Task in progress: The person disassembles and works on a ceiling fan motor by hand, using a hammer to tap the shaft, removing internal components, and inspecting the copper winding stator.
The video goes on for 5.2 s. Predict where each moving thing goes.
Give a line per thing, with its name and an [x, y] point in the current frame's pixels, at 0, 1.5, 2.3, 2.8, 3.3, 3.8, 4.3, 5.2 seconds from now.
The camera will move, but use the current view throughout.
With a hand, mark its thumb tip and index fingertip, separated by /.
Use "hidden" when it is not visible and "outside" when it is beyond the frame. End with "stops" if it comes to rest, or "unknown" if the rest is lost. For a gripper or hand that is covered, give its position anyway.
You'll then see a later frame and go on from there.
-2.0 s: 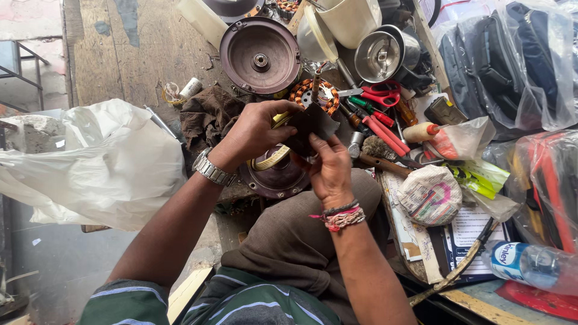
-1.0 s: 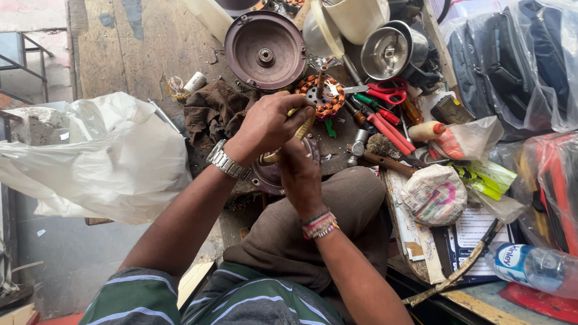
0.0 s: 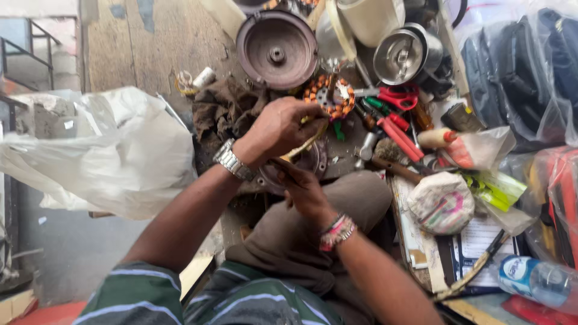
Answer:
brass-coloured metal ring: [300, 135] [297, 139] [305, 139] [299, 138] [293, 148] [295, 151] stops
piece of sandpaper: [283, 162] [312, 148] [305, 158] [282, 169] [317, 148] [315, 153] [313, 158] [294, 167]
left hand: [324, 126]/[323, 119] [329, 124]/[330, 117] [323, 121]/[322, 100] [322, 121]/[319, 116] [325, 124]/[317, 121] [327, 133]/[323, 130] [329, 130]/[324, 131] [327, 121]/[324, 125]
right hand: [283, 179]/[276, 167] [300, 169]/[296, 164] [277, 170]/[278, 157] [276, 181]/[269, 170] [305, 166]/[297, 150] [275, 180]/[269, 179] [306, 171]/[302, 168] [280, 181]/[274, 172]

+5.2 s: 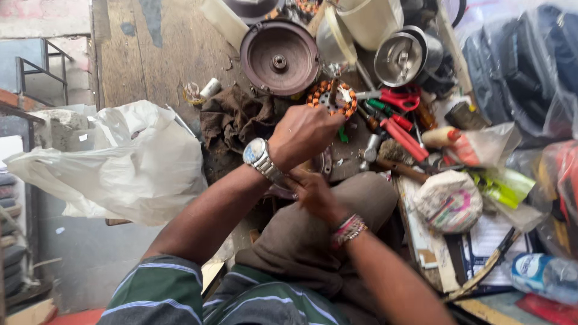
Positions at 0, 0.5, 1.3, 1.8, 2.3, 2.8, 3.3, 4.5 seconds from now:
piece of sandpaper: [301, 169] [319, 152] [323, 150] [325, 149] [312, 164] [305, 166] [326, 149] [322, 153]
right hand: [286, 182]/[281, 174] [306, 173]/[295, 165] [281, 173]/[274, 164] [313, 163]/[306, 158] [286, 176]/[289, 176] [283, 182]/[278, 175] [314, 163]/[306, 152] [310, 161]/[298, 151]

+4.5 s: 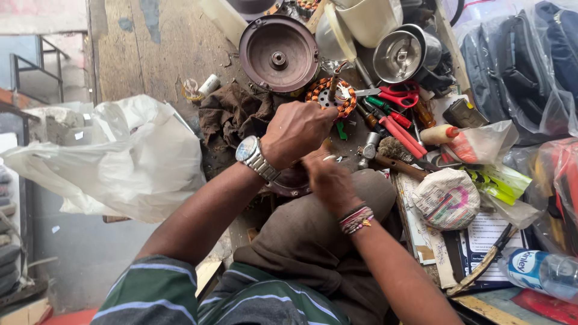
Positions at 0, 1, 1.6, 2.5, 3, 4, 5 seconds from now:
brass-coloured metal ring: [298, 152] hidden [295, 152] [295, 152] [299, 152] [292, 146] [240, 112]
piece of sandpaper: [321, 150] hidden [309, 154] [320, 149] [299, 163] hidden hidden
left hand: [327, 119]/[324, 121] [334, 119]/[323, 116] [325, 113]/[327, 118] [323, 119]/[320, 124] [325, 119]/[320, 123] [303, 121]/[299, 119] [229, 85]/[220, 83]
right hand: [308, 157]/[296, 147] [279, 163]/[275, 158] [297, 166]/[292, 163] [310, 157]/[307, 148] [286, 173]/[285, 166] [347, 141]/[351, 127] [346, 141]/[348, 133]

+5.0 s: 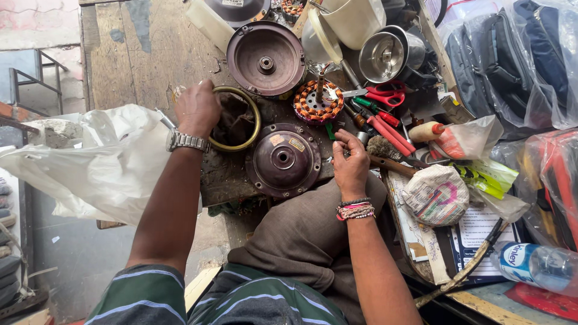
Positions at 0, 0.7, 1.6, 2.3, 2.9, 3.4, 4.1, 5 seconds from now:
copper-wound stator with shaft: [318, 101] [318, 101] [346, 137] [348, 148] [365, 145] [332, 148] [327, 149] [326, 148]
domed maroon motor cover with stickers: [283, 160] [288, 161] [287, 161] [286, 164] [295, 141] [276, 86] [302, 99] [308, 107]
left hand: [219, 92]/[210, 91] [302, 168]/[295, 143] [343, 97]/[340, 107] [276, 209]/[292, 176] [272, 158]/[278, 132] [262, 103]/[260, 82] [281, 121]/[291, 99] [290, 133]/[295, 110]
right hand: [335, 143]/[336, 134] [322, 148]/[330, 148] [385, 143]/[340, 121] [375, 156]/[345, 132] [397, 165]/[369, 126] [328, 160]/[349, 127] [325, 153]/[345, 128] [334, 150]/[338, 128]

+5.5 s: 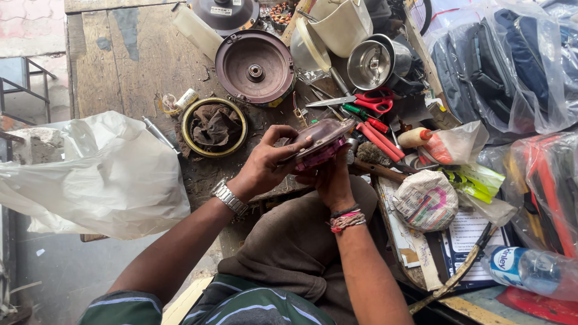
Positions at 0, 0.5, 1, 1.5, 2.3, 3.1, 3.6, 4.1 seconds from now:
copper-wound stator with shaft: [321, 154] [313, 162] [301, 154] [296, 146] [297, 138] [290, 142] stops
domed maroon motor cover with stickers: [316, 139] [305, 147] [300, 153] [293, 146] [296, 138] [291, 143] stops
left hand: [298, 165]/[312, 144] [285, 183]/[286, 143] [266, 144]/[279, 145] [275, 138]/[273, 132] [267, 143]/[268, 132] [251, 145]/[243, 136] [230, 129]/[232, 135] [245, 134]/[236, 112]
right hand: [348, 148]/[313, 139] [326, 158]/[321, 133] [318, 178]/[321, 140] [317, 143]/[327, 128] [322, 137]/[334, 125] [334, 142]/[348, 129] [338, 144]/[353, 130] [340, 143]/[353, 130]

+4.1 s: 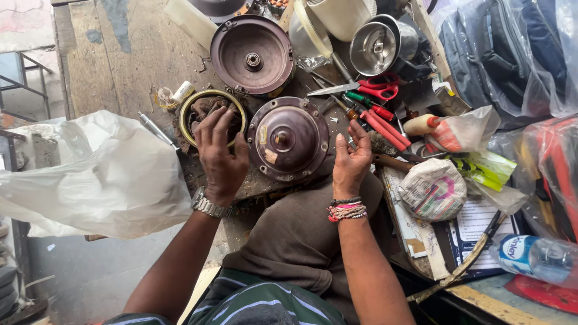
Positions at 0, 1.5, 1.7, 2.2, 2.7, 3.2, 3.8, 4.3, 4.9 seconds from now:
dish-shaped maroon motor cover with bearing: [253, 55] [236, 14] [250, 71] [251, 65] stops
steel mixer jar with black handle: [383, 46] [383, 46] [383, 46] [383, 46] [383, 46] [383, 46] [383, 46] [381, 45] [402, 14]
translucent white plastic bottle: [191, 23] [180, 44] stops
left hand: [240, 132]/[228, 110] [202, 30]/[206, 35] [224, 84]/[223, 80] [224, 87]/[201, 67] [256, 151]/[237, 129] [260, 155]/[239, 130] [260, 156]/[240, 131] stops
right hand: [338, 137]/[352, 122] [342, 134]/[352, 122] [340, 133]/[351, 122] [343, 133]/[355, 121] [345, 132]/[356, 120] [395, 144]/[420, 131] [452, 165]/[469, 155] [395, 76]/[411, 59] [409, 36]/[432, 29]

